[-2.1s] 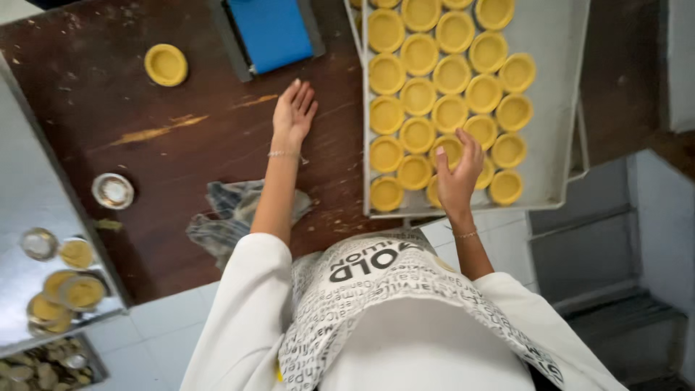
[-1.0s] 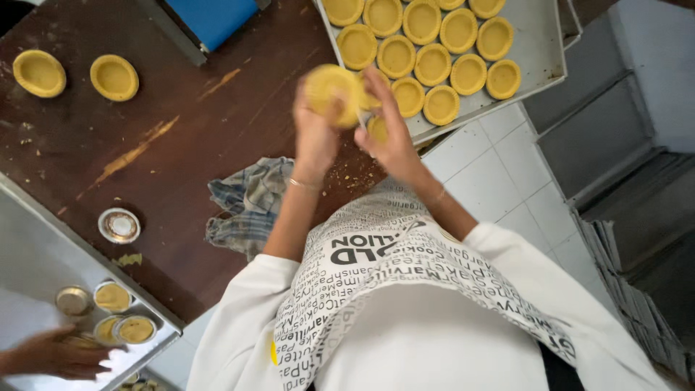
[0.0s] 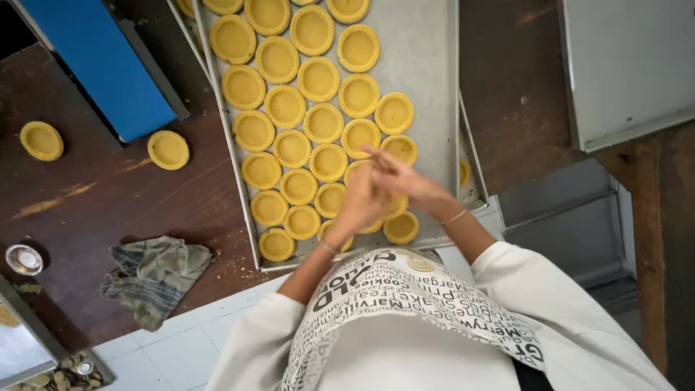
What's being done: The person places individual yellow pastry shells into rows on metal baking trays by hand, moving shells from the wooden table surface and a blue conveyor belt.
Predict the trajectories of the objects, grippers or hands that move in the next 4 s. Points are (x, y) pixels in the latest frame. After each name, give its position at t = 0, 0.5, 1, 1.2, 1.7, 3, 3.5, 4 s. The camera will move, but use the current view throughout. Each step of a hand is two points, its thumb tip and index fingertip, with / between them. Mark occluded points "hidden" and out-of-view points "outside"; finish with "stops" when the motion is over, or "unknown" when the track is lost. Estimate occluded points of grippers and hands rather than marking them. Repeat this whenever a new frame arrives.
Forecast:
yellow pastry shell: (388, 200) (413, 57) (396, 71) stops
yellow pastry shell: (168, 150) (168, 150) (168, 150) (168, 150) (232, 215) (382, 204) (396, 127) (400, 13)
left hand: (394, 185)/(389, 176) (350, 81)/(358, 63) (198, 178)/(186, 166) (161, 178)/(161, 179) (229, 221)/(235, 206) (385, 214)/(383, 180) (282, 180)/(256, 170) (234, 199)/(208, 203)
right hand: (370, 176)/(366, 146) (404, 49)/(432, 16) (350, 150)/(367, 114) (322, 223)/(341, 195) (262, 278)/(278, 259) (363, 226)/(361, 168) (388, 99)/(375, 88) (382, 31)/(395, 5)

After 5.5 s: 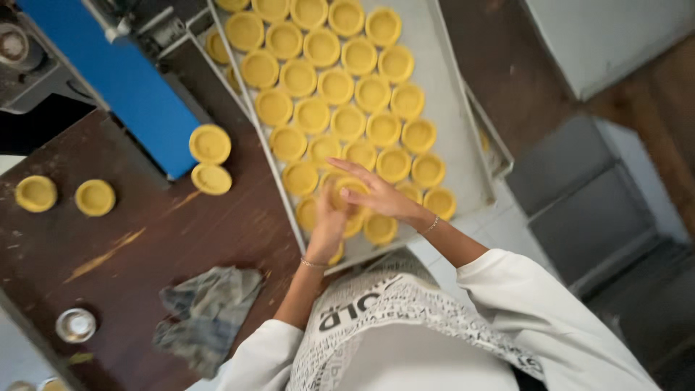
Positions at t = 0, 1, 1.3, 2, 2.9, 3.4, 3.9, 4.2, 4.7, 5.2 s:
yellow pastry shell: (349, 194) outside hidden hidden outside outside hidden hidden hidden hidden
yellow pastry shell: (212, 178) (225, 188) (241, 236) (338, 332) outside outside hidden hidden hidden hidden
yellow pastry shell: hidden (118, 85) (118, 85) (118, 85) (118, 85) (208, 193) (265, 231) (322, 298) (353, 276) (472, 178)
left hand: (354, 199)/(329, 178) (224, 191)/(218, 209) (241, 238)/(230, 236) (347, 319)/(352, 295) (259, 163)/(244, 160) (197, 190)/(192, 222) (265, 227)/(257, 223) (333, 289)/(324, 265) (359, 266)/(352, 235) (381, 183)/(369, 177)
right hand: (339, 196)/(328, 163) (356, 28)/outside (350, 180)/(351, 177) (310, 306)/(313, 263) outside outside (319, 264)/(307, 248) (302, 283)/(305, 233) (327, 284)/(330, 224) (459, 165)/(459, 164)

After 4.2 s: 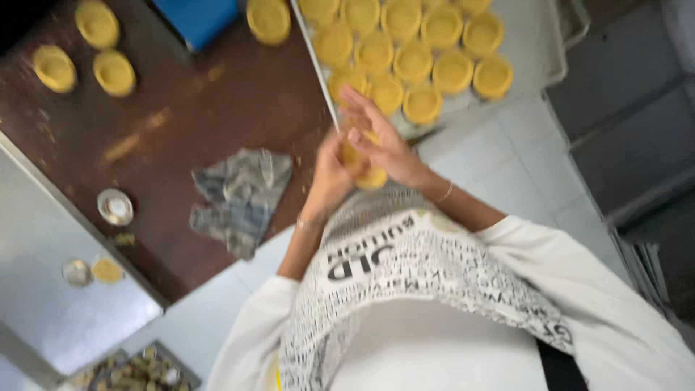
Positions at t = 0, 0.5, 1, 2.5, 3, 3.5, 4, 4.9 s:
yellow pastry shell: (364, 161) (395, 147) (543, 31) (522, 48) stops
yellow pastry shell: (228, 28) (228, 28) (228, 28) (342, 181) (391, 166) (497, 41) outside outside
left hand: (375, 155)/(365, 128) (401, 141)/(394, 106) (432, 37)/(417, 34) (361, 175)/(349, 152) (405, 166)/(395, 147) (483, 49)/(471, 35) (471, 33)/(474, 9) (332, 64)/(321, 55)
right hand: (344, 135)/(346, 84) (368, 152)/(370, 89) (527, 17)/(526, 18) (317, 143)/(281, 131) (370, 120)/(341, 124) outside/(498, 18) (532, 18)/(522, 4) (493, 43)/(497, 12)

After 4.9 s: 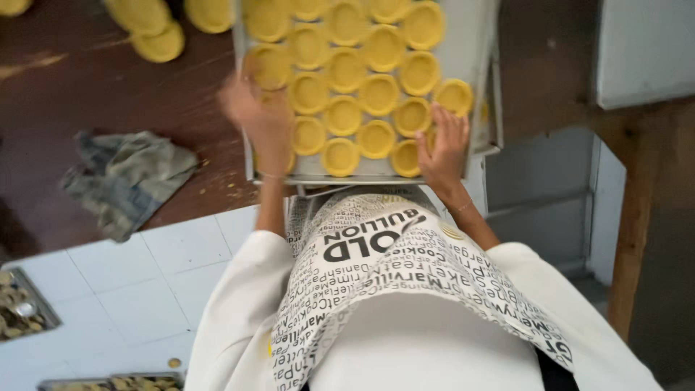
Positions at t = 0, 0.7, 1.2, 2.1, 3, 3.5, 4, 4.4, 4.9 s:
yellow pastry shell: (159, 39) (213, 134) (227, 175) (465, 58) (454, 56) stops
yellow pastry shell: (136, 9) (136, 9) (136, 9) (136, 9) (179, 77) (192, 187) (263, 173) (466, 15) (474, 2)
yellow pastry shell: hidden hidden (183, 34) (183, 34) (183, 34) (183, 34) (183, 34) (183, 34) (196, 55)
left hand: (266, 87)/(254, 77) (203, 147)/(212, 129) (247, 176)/(234, 150) (374, 71)/(375, 49) (175, 75)/(151, 79) (208, 179)/(216, 166) (279, 180)/(272, 138) (171, 67)/(147, 70) (194, 58)/(168, 66)
right hand: (419, 131)/(432, 105) (241, 169)/(241, 157) (204, 186)/(220, 131) (476, 21)/(471, 23) (332, 90)/(335, 83) (126, 147)/(156, 89) (264, 145)/(270, 124) outside (450, 21)/outside

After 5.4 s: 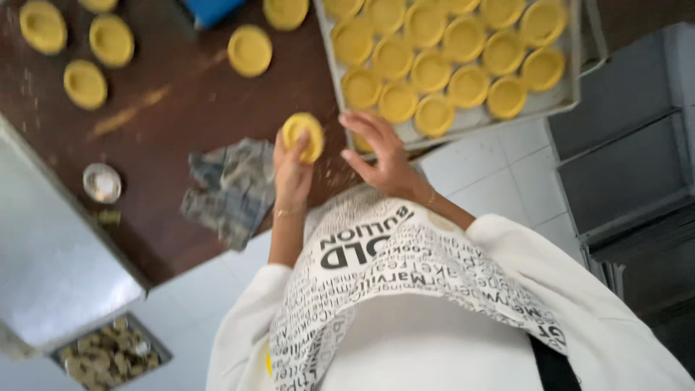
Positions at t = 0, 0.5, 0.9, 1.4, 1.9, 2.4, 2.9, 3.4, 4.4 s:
yellow pastry shell: (302, 137) (323, 158) (335, 152) (403, 144) (495, 66) outside hidden hidden outside
yellow pastry shell: (250, 50) (250, 50) (250, 50) (250, 50) (250, 50) (250, 50) (258, 72) (359, 176) outside
left hand: (308, 132)/(297, 124) (330, 148)/(315, 129) (343, 145)/(329, 130) (417, 147)/(411, 110) (503, 36)/(469, 5) (300, 92)/(293, 94) (254, 74)/(236, 80) (372, 172)/(366, 136) (402, 13)/(386, 2)
right hand: (340, 150)/(339, 119) (337, 151)/(337, 140) (384, 152)/(367, 111) (408, 110)/(382, 77) (502, 15)/(480, 23) outside (461, 11)/outside (349, 108)/(352, 70) outside

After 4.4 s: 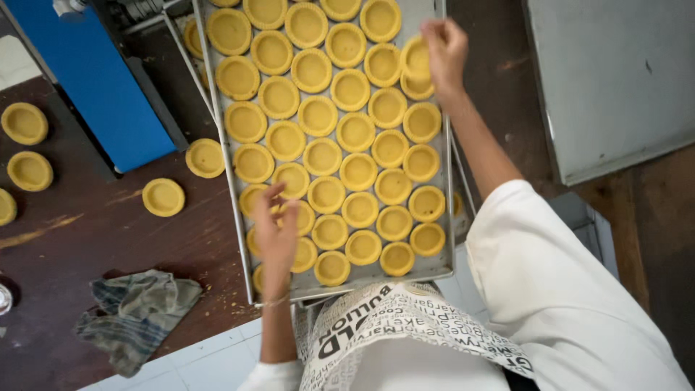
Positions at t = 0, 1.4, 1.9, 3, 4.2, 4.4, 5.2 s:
yellow pastry shell: (418, 56) hidden hidden (435, 33) stops
yellow pastry shell: (163, 197) (228, 334) (254, 314) outside stops
yellow pastry shell: (205, 157) (205, 157) (205, 157) (209, 198) (488, 280) (580, 204) (557, 152)
metal baking tray: (617, 76) (617, 76) (617, 76) (617, 76) (617, 76) (617, 76) (573, 9)
left hand: (295, 202)/(284, 186) (252, 314)/(246, 279) (269, 287)/(272, 265) (215, 208)/(198, 194) (479, 278)/(473, 244) (541, 191)/(532, 160) (530, 107)/(512, 84)
right hand: (423, 29)/(426, 38) (192, 313)/(207, 247) (238, 307)/(249, 256) (390, 107)/(393, 87) (484, 265)/(461, 226) (581, 177)/(575, 174) outside

